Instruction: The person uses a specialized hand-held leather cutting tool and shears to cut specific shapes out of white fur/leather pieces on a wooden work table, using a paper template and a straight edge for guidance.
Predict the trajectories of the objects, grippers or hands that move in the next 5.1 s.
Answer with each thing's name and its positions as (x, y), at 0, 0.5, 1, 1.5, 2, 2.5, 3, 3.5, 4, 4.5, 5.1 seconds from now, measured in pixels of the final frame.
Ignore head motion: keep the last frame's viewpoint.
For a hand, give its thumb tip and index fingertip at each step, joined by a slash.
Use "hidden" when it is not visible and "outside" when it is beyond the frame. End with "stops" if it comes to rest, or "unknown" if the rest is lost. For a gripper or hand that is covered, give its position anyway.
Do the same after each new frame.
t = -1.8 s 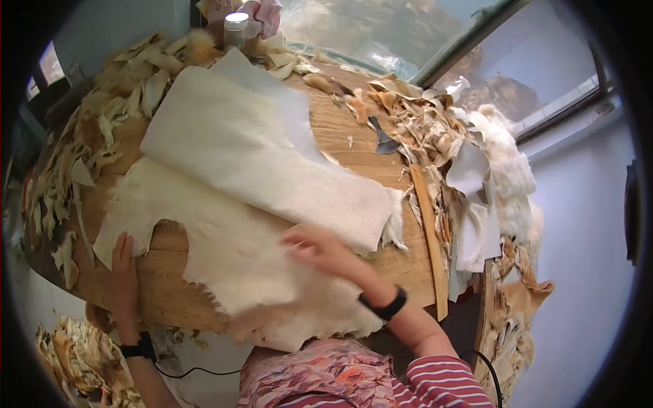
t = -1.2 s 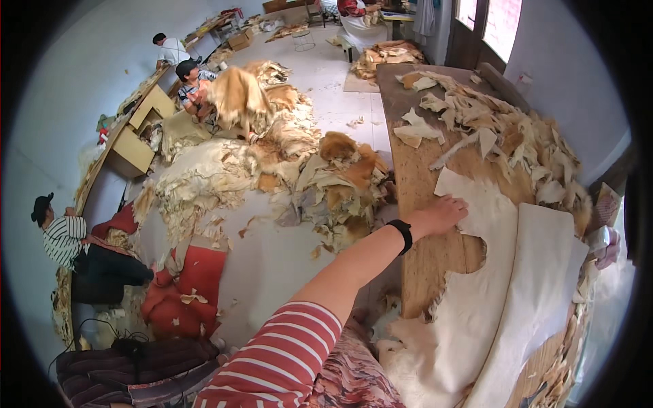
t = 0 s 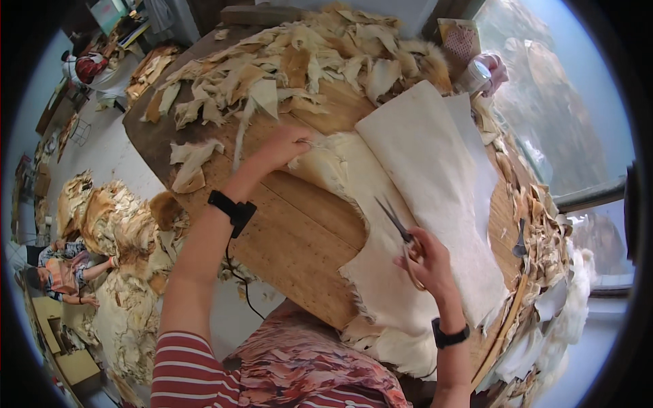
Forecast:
cream fur hide: (380, 240) (380, 205) (378, 205) (374, 200) (373, 195) (375, 187) (373, 184) (369, 186) (367, 186) (374, 203) (382, 258)
metal shears: (407, 238) (375, 223) (374, 224) (367, 217) (354, 202) (345, 195) (343, 198) (340, 205) (336, 207) (349, 237) (446, 283)
left hand: (309, 147)/(306, 144) (307, 156)/(305, 154) (302, 159)/(300, 158) (294, 162)/(297, 159) (288, 167)/(290, 162) (286, 168)/(287, 154) (283, 172)/(284, 152) (263, 193)/(262, 175) (259, 217)/(261, 197) (258, 213)/(261, 194) (290, 231)/(298, 213)
right hand: (396, 263)/(412, 234) (371, 239)/(382, 216) (370, 244)/(379, 219) (362, 235)/(371, 214) (352, 223)/(360, 200) (344, 216)/(352, 191) (341, 221)/(349, 194) (336, 225)/(346, 201) (334, 229)/(340, 198) (363, 254)/(356, 228) (433, 300)/(443, 281)

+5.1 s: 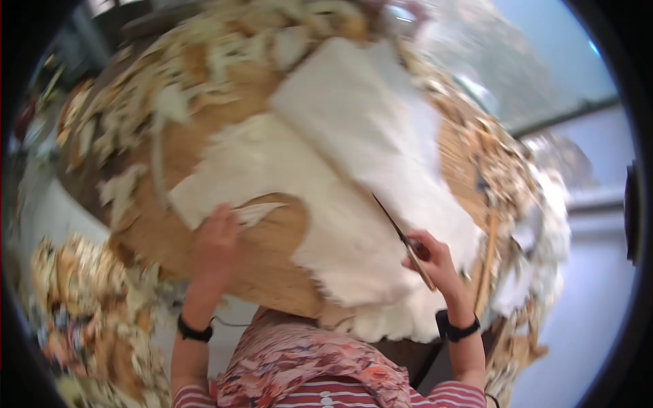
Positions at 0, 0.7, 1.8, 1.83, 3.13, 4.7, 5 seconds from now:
cream fur hide: (337, 224) (337, 224) (330, 239) (331, 240) (342, 249) (340, 257) (345, 260)
metal shears: (406, 242) (516, 249) hidden hidden (528, 280) stops
fan-bladed leather knife: (481, 181) (481, 181) (470, 171) (470, 171) (488, 268) (471, 263) (438, 253)
wooden straight edge: (488, 260) (488, 260) (488, 260) (488, 260) (499, 296) (494, 281) (457, 271)
left hand: (229, 236)/(231, 215) (234, 221)/(228, 207) (313, 266)/(303, 238) unknown
right hand: (398, 263)/(402, 240) (494, 243)/(501, 235) (467, 164)/(473, 164) (467, 163)/(473, 164) (480, 262)/(489, 259) (455, 258)/(466, 245) (417, 249)/(432, 231)

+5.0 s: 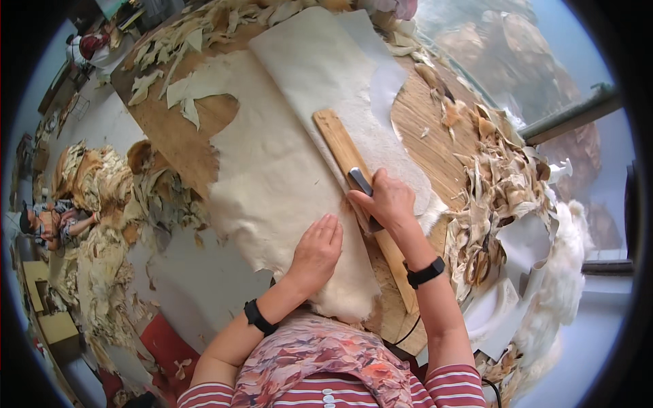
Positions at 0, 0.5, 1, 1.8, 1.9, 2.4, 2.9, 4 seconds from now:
cream fur hide: (281, 189) (281, 182) (256, 178) (284, 179) (283, 182) stops
fan-bladed leather knife: (366, 196) (380, 205) (385, 195) (411, 194) (420, 193) (436, 196) (453, 200) (446, 195)
wooden straight edge: (369, 204) (380, 210) (386, 206) (411, 203) (358, 177) stops
left hand: (339, 247)/(338, 222) (345, 224)/(346, 209) (348, 217)/(349, 213) (348, 225)/(352, 222) (345, 227)/(350, 222) (336, 229)/(341, 223) (338, 229)/(344, 223) (354, 255)/(356, 227)
right hand: (353, 196)/(380, 186) (369, 209)/(392, 200) (379, 200)/(401, 195) (399, 196)/(421, 191) (411, 192)/(430, 187) (428, 178)/(429, 165) (350, 201)/(349, 182) (443, 194)/(456, 197)

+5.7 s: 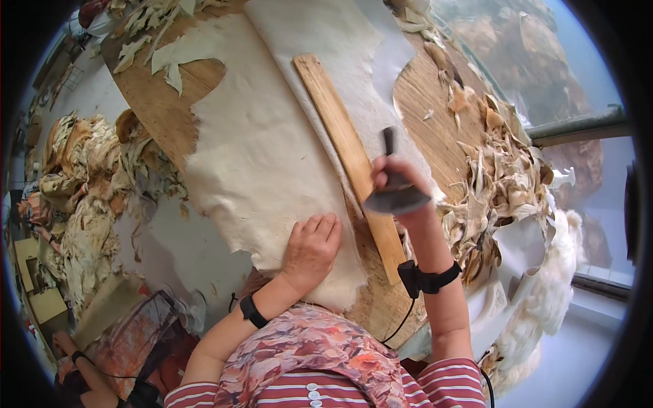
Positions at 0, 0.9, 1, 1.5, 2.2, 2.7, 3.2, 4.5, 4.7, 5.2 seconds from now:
cream fur hide: (265, 163) (263, 161) (263, 161) (264, 161) (264, 158) (262, 158) (256, 151) (252, 126) (247, 118) (227, 95)
fan-bladed leather knife: (394, 184) (360, 197) (360, 197) (356, 196) (361, 209) (353, 202) (328, 147) (310, 112) (294, 94) (266, 64)
left hand: (334, 246)/(337, 223) (335, 243)/(338, 230) (335, 243)/(338, 230) (336, 236)/(340, 227) (332, 233)/(336, 223) (338, 236)/(341, 228) (331, 237)/(337, 226) (296, 158)/(299, 154) (288, 154)/(294, 145) (269, 145)/(271, 128)
right hand: (392, 161)/(379, 169) (343, 203)/(341, 189) (343, 202)/(341, 189) (343, 201)/(341, 188) (351, 218)/(348, 207) (342, 209)/(341, 196) (323, 156)/(319, 146) (309, 131)/(305, 121) (296, 113)/(292, 103) (268, 83)/(265, 76)

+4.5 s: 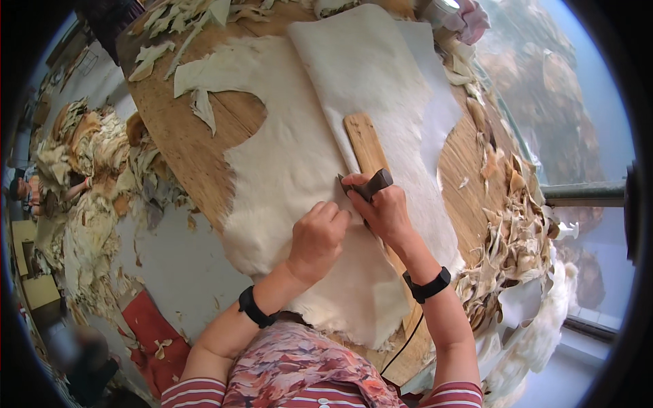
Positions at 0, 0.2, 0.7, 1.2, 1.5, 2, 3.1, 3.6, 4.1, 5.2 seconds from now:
cream fur hide: (296, 184) (295, 180) (290, 168) (304, 181) (310, 184) (306, 181) (275, 87) stops
broad cream hide piece: hidden hidden hidden hidden hidden hidden (307, 232) (305, 239) (298, 222) (298, 222)
fan-bladed leather knife: (365, 188) (353, 166) (323, 120) (325, 123) (328, 128) (308, 108) (297, 66) (405, 201) (408, 237) (309, 102)
wooden straight edge: (388, 219) (388, 219) (388, 219) (388, 219) (388, 219) (388, 219) (388, 219) (392, 221) (396, 225) (302, 99)
left hand: (339, 224)/(344, 222) (335, 224)/(343, 218) (326, 229)/(333, 215) (303, 160)/(300, 153) (294, 155)/(297, 151) (291, 145)/(293, 141) (288, 171)/(287, 165) (276, 180)/(272, 168) (231, 122)/(219, 100) (230, 133)/(218, 105)
right hand: (354, 196)/(351, 185) (343, 175)/(340, 163) (314, 132)/(310, 121) (316, 131)/(311, 119) (321, 135)/(315, 126) (300, 118)/(295, 111) (292, 65)/(286, 66) (396, 202)/(416, 205) (398, 242)/(419, 228) (302, 112)/(322, 96)

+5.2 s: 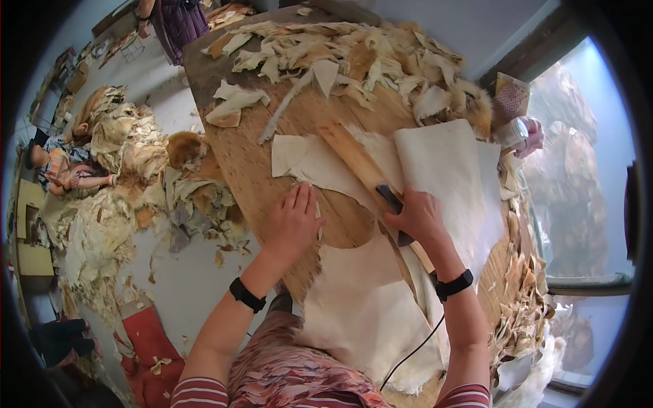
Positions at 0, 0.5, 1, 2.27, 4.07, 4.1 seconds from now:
cream fur hide: (357, 182) (357, 182) (339, 184) (338, 197) (354, 185) (354, 185)
fan-bladed leather knife: (396, 209) (400, 206) (350, 137) (298, 154) (419, 240) (418, 240)
wooden straight edge: (393, 207) (391, 200) (381, 196) (381, 196) (390, 205) (389, 206)
left hand: (318, 220)/(312, 189) (295, 204)/(292, 191) (285, 178)/(281, 171) (280, 181)/(280, 175) (286, 189)/(281, 164) (284, 188)/(280, 164)
right hand: (389, 218)/(407, 206) (388, 207)/(402, 194) (350, 123)/(341, 134) (289, 163)/(286, 155) (411, 242)/(430, 223) (408, 244)/(427, 225)

